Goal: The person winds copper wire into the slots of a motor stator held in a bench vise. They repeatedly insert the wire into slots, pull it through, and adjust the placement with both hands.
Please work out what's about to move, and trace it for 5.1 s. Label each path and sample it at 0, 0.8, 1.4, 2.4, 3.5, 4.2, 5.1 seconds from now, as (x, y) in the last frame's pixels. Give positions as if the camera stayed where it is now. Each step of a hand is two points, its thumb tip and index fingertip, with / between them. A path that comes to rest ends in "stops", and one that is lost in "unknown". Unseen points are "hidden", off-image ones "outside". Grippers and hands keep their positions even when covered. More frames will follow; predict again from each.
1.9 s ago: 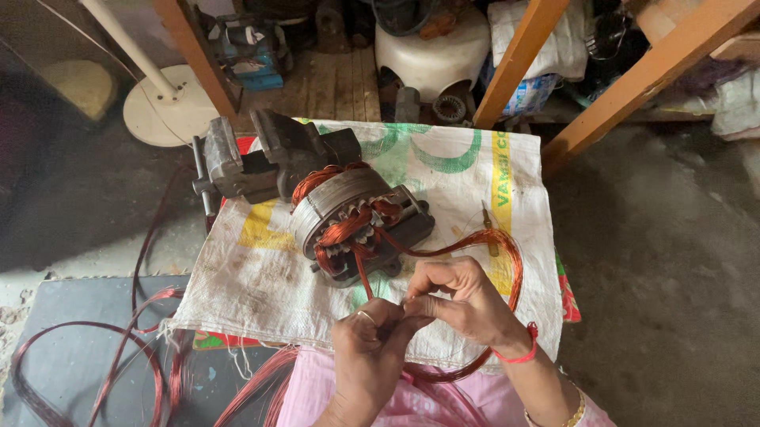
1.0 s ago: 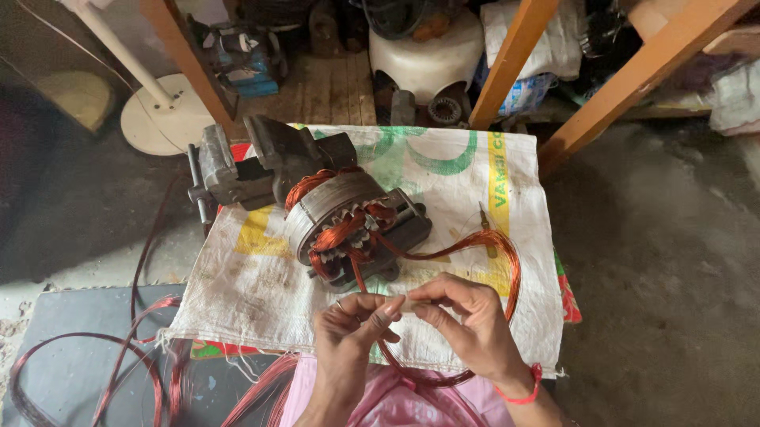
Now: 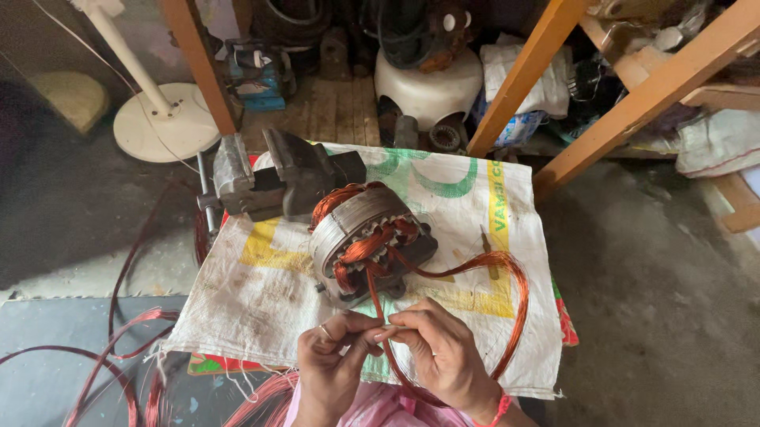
small pale insulation strip: (386, 332) (394, 252) (394, 248) hidden hidden hidden hidden
left hand: (379, 333)/(380, 330) (315, 211)/(318, 202) (351, 215)/(359, 208) (351, 211)/(360, 205) (351, 207)/(365, 195) (345, 209)/(355, 186) (340, 211)/(355, 188)
right hand: (399, 331)/(397, 317) (399, 259)/(407, 261) (400, 260)/(404, 256) (401, 259)/(396, 251) (389, 249)/(392, 240) (392, 247)/(398, 245) (389, 241)/(397, 236)

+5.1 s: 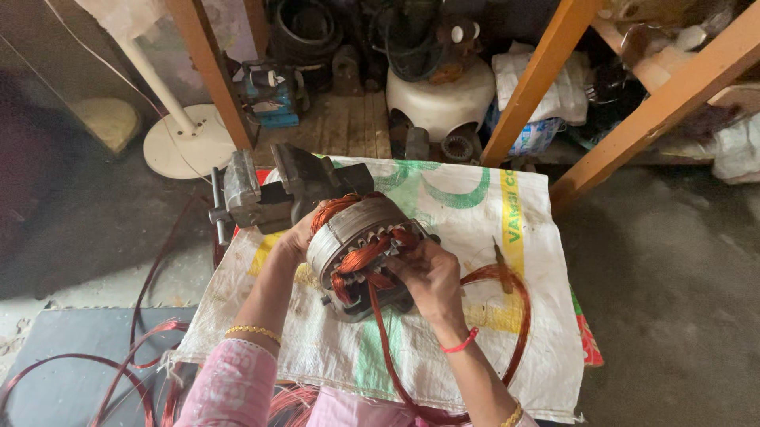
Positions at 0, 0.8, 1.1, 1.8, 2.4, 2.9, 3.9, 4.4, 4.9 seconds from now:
copper wire coil loop: (518, 283) (518, 283) (518, 283) (518, 283) (524, 279) (519, 276) (533, 284) (516, 300) (516, 302)
left hand: (345, 230)/(361, 207) (348, 232)/(360, 205) (339, 225)/(345, 220) (341, 218)/(336, 203) (349, 219)/(351, 217) (334, 231)/(344, 216) (335, 240)/(344, 232) (331, 240)/(343, 232) (340, 248)/(362, 220)
right hand: (391, 261)/(399, 255) (395, 269)/(390, 242) (427, 288)/(436, 266) (410, 310)/(422, 275) (380, 290)/(379, 282) (384, 282)/(385, 283) (381, 292)/(386, 278) (374, 266)/(375, 267) (379, 260)/(378, 256)

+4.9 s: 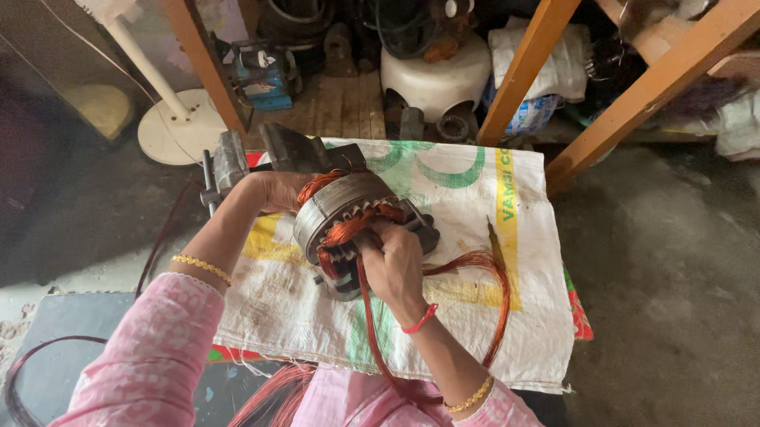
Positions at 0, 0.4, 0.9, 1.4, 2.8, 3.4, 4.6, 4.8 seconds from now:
copper wire coil loop: (499, 272) (496, 268) (498, 269) (501, 268) (509, 258) (500, 264) (514, 251) (514, 246)
left hand: (322, 224)/(346, 196) (320, 219)/(328, 183) (326, 212)/(327, 188) (327, 215)/(328, 187) (322, 216)/(329, 193) (321, 228)/(339, 203) (327, 219)/(331, 188) (329, 220)/(328, 190)
right hand: (357, 232)/(357, 228) (361, 252)/(358, 234) (356, 254)/(359, 237) (360, 244)/(356, 231) (364, 255)/(365, 254) (367, 241)/(363, 242) (362, 254)/(364, 248) (365, 254)/(367, 254)

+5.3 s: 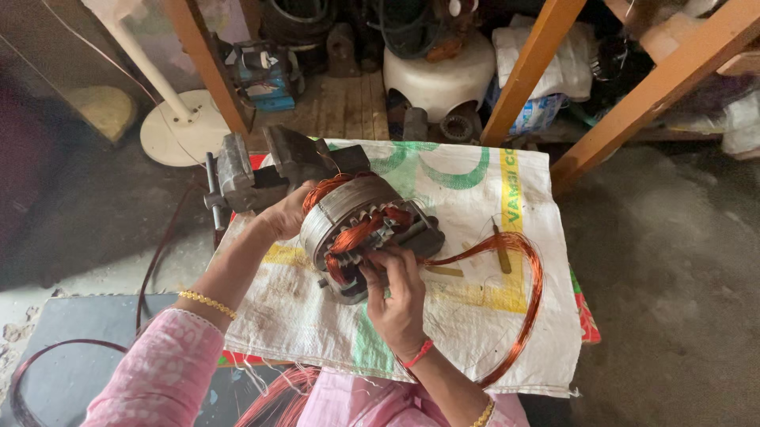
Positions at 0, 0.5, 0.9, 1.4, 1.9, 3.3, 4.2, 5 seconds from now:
copper wire coil loop: (530, 253) (533, 252) (525, 252) (513, 248) (518, 249) (522, 240) (526, 242) (526, 246)
left hand: (334, 217)/(335, 191) (333, 221)/(341, 195) (335, 215)/(348, 198) (334, 221)/(341, 200) (331, 227)/(335, 209) (329, 213)/(340, 198) (326, 219)/(329, 197) (331, 228)/(347, 191)

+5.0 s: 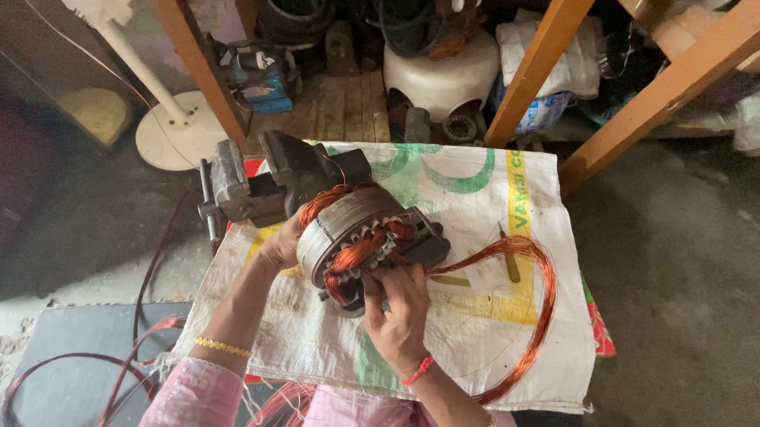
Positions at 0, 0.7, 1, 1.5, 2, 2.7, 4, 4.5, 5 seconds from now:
left hand: (334, 241)/(351, 201) (335, 250)/(340, 199) (331, 241)/(333, 206) (327, 241)/(336, 202) (325, 231)/(332, 207) (333, 256)/(325, 212) (333, 251)/(319, 219) stops
right hand: (368, 278)/(374, 282) (370, 279)/(375, 268) (364, 279)/(370, 271) (366, 277)/(367, 276) (366, 277)/(369, 275) (368, 274)/(372, 275) (367, 277)/(371, 268) (360, 269)/(352, 255) (356, 278)/(359, 262)

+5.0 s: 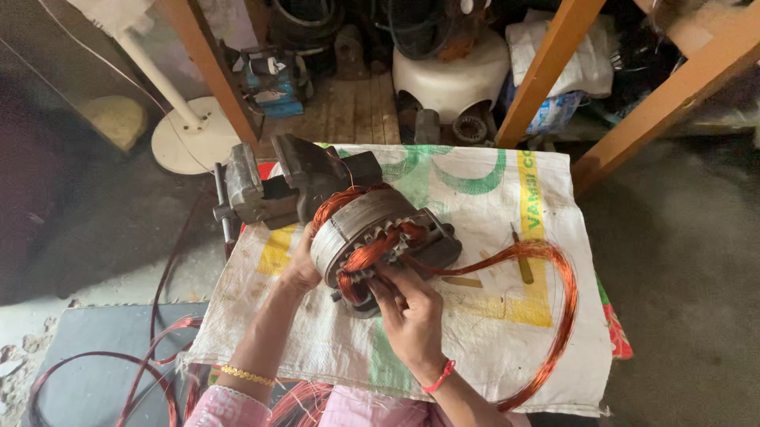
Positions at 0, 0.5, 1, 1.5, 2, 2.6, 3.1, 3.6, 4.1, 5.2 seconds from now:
copper wire coil loop: (562, 262) (561, 257) (553, 242) (560, 256) (562, 254) (560, 257) (561, 258) (556, 261) (560, 262) (563, 256)
left hand: (344, 251)/(333, 220) (351, 262)/(336, 220) (345, 252)/(331, 228) (339, 242)/(338, 220) (343, 242)/(338, 220) (339, 241)/(334, 220) (344, 251)/(335, 220) (347, 246)/(348, 225) (344, 244)/(343, 224) (352, 260)/(341, 222)
right hand: (373, 281)/(376, 264) (378, 275)/(389, 280) (381, 273)/(398, 284) (376, 285)/(384, 274) (378, 296)/(381, 268) (381, 288)/(379, 277) (382, 290)/(383, 282) (380, 287)/(383, 274) (381, 286)/(385, 275) (386, 277)/(390, 285)

